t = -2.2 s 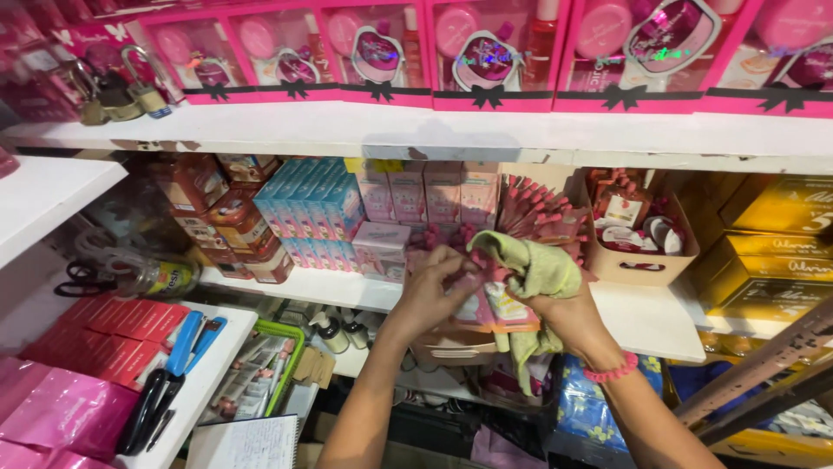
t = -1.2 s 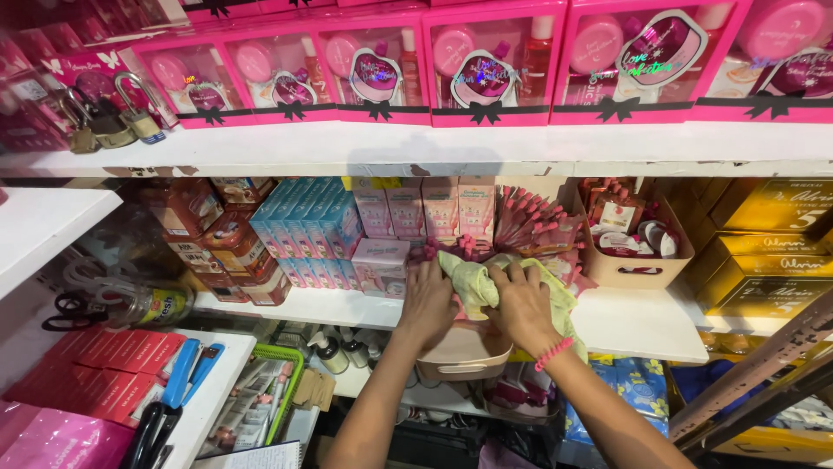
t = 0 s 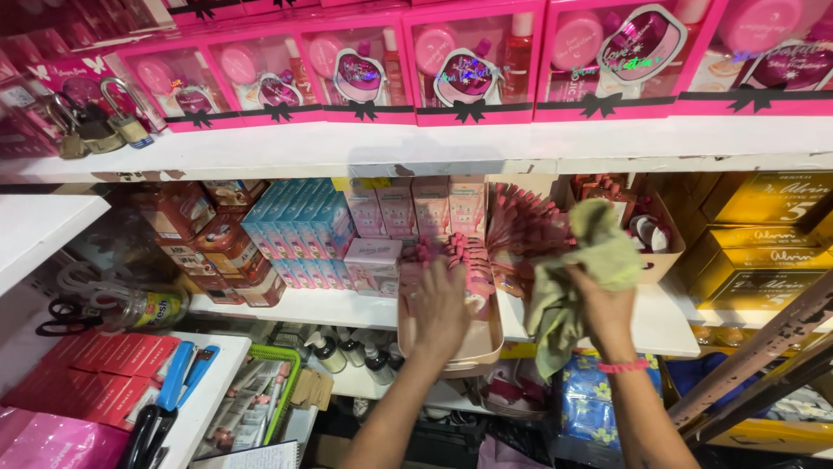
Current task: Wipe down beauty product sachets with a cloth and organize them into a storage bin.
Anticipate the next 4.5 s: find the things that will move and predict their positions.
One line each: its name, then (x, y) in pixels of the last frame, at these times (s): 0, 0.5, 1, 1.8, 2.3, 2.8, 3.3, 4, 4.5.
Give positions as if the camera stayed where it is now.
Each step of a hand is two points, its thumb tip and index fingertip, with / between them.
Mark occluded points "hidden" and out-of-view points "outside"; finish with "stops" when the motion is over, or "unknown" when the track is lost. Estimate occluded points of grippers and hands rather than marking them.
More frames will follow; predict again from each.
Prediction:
light green cloth: (583, 271) (663, 298) (621, 282) (652, 303) (587, 324) (581, 329) (660, 305) (575, 302) (559, 332)
pink twin spouted sachet: hidden (533, 261) (533, 264) (584, 307) (577, 299) (571, 290) (602, 331) (545, 365) (524, 265)
left hand: (475, 303)/(461, 270) (565, 295)/(550, 296) (542, 279)/(549, 287) (557, 315)/(573, 303) (545, 335)/(577, 316) (537, 333)/(570, 320) (564, 340)/(552, 321) (528, 335)/(561, 305) (530, 338)/(512, 299)
right hand: (573, 268)/(584, 254) (654, 295)/(673, 281) (617, 282)/(624, 267) (646, 315)/(651, 296) (549, 354)/(557, 309) (562, 352)/(569, 328) (653, 315)/(653, 299) (560, 333)/(563, 292) (566, 363)/(561, 321)

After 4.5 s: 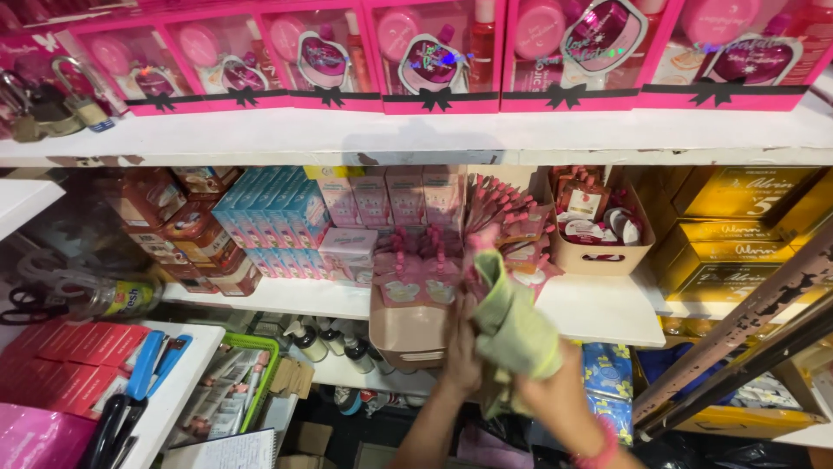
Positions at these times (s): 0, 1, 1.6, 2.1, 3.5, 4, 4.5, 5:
light green cloth: (512, 328) (450, 289) (447, 284) (542, 287) (613, 303) (587, 297) (644, 310) (565, 332)
pink twin spouted sachet: (479, 261) (412, 298) (409, 295) (431, 292) stops
pink twin spouted sachet: hidden hidden hidden hidden (530, 266) (520, 314) (562, 313) (524, 329)
left hand: (485, 334)/(468, 295) (413, 290)/(413, 282) (385, 286)/(390, 254) (432, 300)/(420, 253) (534, 279)/(533, 272) (576, 336)/(573, 327) (494, 325)/(549, 322) (523, 322)/(563, 312)
right hand: (518, 359)/(514, 317) (463, 306)/(452, 262) (458, 292)/(449, 257) (546, 288)/(562, 262) (592, 304)/(609, 279) (572, 305)/(578, 288) (629, 320)/(634, 294) (559, 369)/(565, 312)

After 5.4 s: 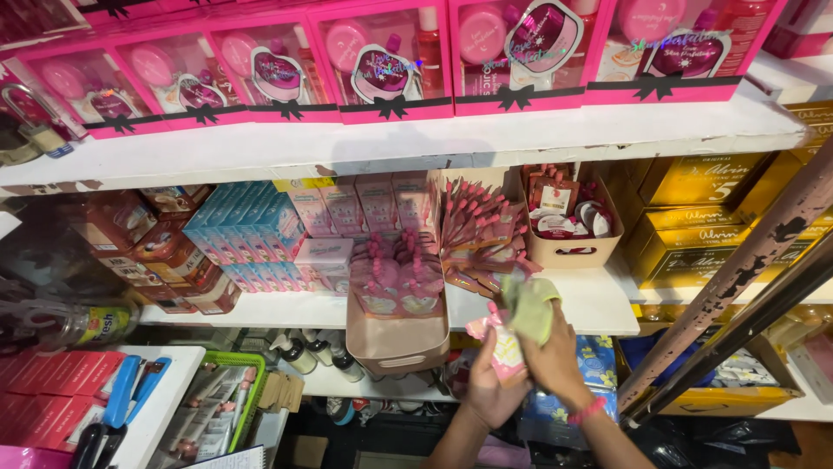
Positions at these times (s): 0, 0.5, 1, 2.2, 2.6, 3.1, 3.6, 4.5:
light green cloth: (531, 310) (521, 316) (584, 304) (477, 331) (486, 296) (410, 298) (408, 290) (577, 275)
pink twin spouted sachet: (502, 345) (476, 329) (536, 338) (444, 289) (402, 295) (380, 300) (377, 290) (394, 297)
left hand: (488, 327)/(523, 312) (485, 329)/(519, 314) (512, 335)/(505, 320) (437, 307)/(418, 258) (381, 311)/(376, 303) (374, 307)/(378, 295) (369, 305)/(360, 268) (518, 338)/(515, 319)
right hand: (517, 331)/(527, 302) (502, 356)/(518, 317) (576, 298)/(580, 277) (476, 346)/(472, 304) (473, 295)/(479, 267) (419, 317)/(402, 274) (415, 298)/(414, 269) (568, 274)/(592, 258)

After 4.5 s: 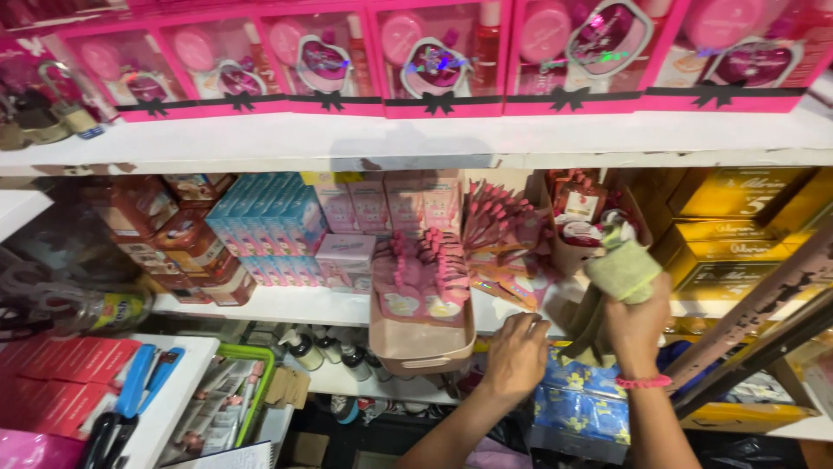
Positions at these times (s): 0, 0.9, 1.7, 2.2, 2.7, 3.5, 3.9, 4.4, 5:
light green cloth: (617, 280) (580, 310) (610, 322) (558, 353) (533, 360) (575, 353) (543, 338) (533, 330) (489, 305)
pink twin spouted sachet: (523, 284) (528, 295) (545, 325) (542, 308) (524, 316) (517, 325) (557, 286) (511, 300) (448, 319)
left hand: (551, 342)/(549, 322) (582, 329)/(576, 324) (487, 303)/(557, 291) (490, 317)/(554, 302) (494, 314)/(539, 300) (517, 328)/(539, 315) (492, 338)/(525, 323) (531, 352)/(511, 313) (435, 307)/(436, 292)
right hand: (608, 279)/(633, 263) (577, 310)/(581, 293) (600, 324)/(610, 294) (525, 374)/(532, 327) (500, 386)/(514, 336) (564, 375)/(556, 345) (527, 345)/(531, 298) (520, 356)/(526, 299) (483, 305)/(480, 271)

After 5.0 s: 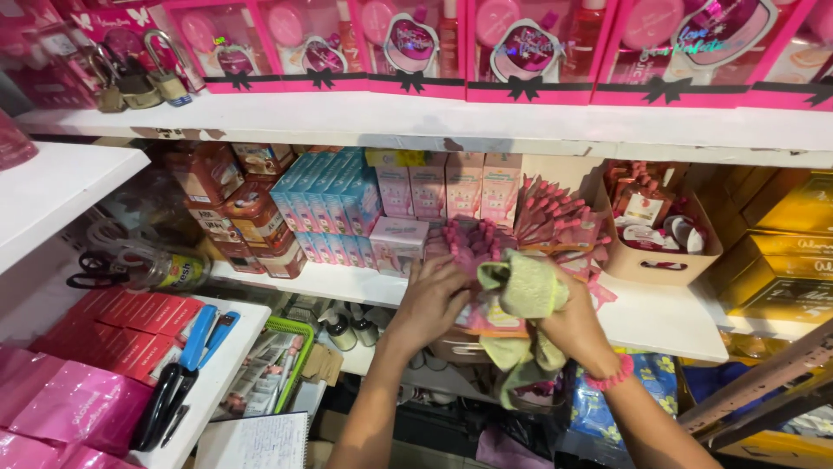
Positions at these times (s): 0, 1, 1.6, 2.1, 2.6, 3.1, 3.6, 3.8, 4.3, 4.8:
light green cloth: (523, 300) (518, 287) (603, 266) (665, 295) (653, 324) (669, 320) (641, 323) (657, 333) (673, 343) (633, 329)
pink twin spouted sachet: (479, 310) (455, 290) (476, 291) stops
pink twin spouted sachet: (570, 280) (570, 280) (570, 280) (570, 280) (570, 280) (596, 281) (636, 313) (647, 324) (647, 330) (633, 299)
left hand: (469, 297)/(470, 283) (449, 285)/(444, 254) (501, 290)/(488, 258) (602, 332)/(580, 301) (588, 337)/(581, 319) (593, 323)/(572, 303) (620, 342)/(614, 344) (639, 370)/(617, 362) (572, 331)/(583, 321) (563, 328)/(597, 311)
right hand: (517, 299)/(517, 265) (501, 286)/(493, 255) (604, 271)/(622, 242) (673, 319)/(696, 272) (647, 353)/(657, 303) (657, 338)/(681, 305) (627, 330)/(645, 311) (640, 338)/(657, 316) (661, 348)/(673, 321) (608, 340)/(640, 283)

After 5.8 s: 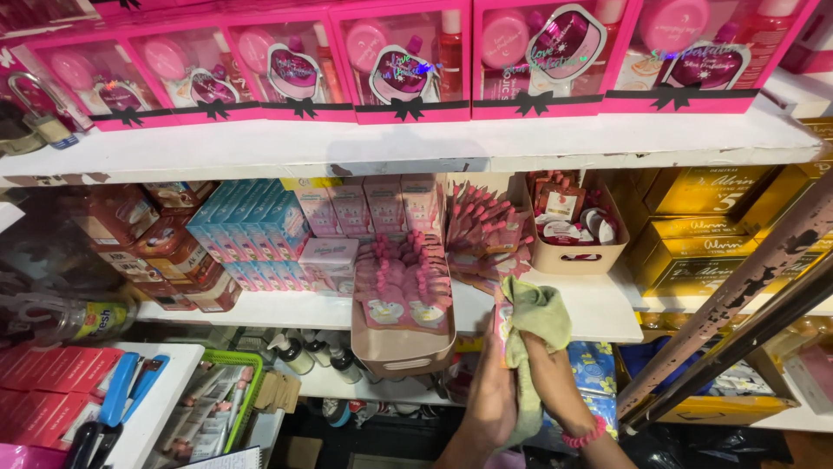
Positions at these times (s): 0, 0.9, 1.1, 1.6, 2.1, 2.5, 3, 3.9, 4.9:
light green cloth: (536, 326) (582, 327) (491, 394) (477, 320) (446, 354) (459, 336) (433, 315) (436, 308) (558, 279)
pink twin spouted sachet: (501, 326) (498, 321) (434, 341) (453, 378) (425, 347) (394, 292) (401, 331) (395, 315) (395, 318)
left hand: (485, 339)/(506, 310) (480, 337)/(447, 305) (442, 350)/(478, 345) (444, 353)/(465, 334) (456, 360)/(436, 330) (406, 309)/(371, 266) (391, 325)/(393, 305) (394, 312)/(403, 305) (467, 314)/(451, 284)
right hand: (528, 331)/(521, 317) (560, 341)/(570, 306) (460, 407)/(454, 363) (460, 327)/(465, 271) (438, 391)/(430, 340) (446, 342)/(432, 296) (443, 315)/(419, 281) (449, 315)/(431, 270) (548, 277)/(576, 251)

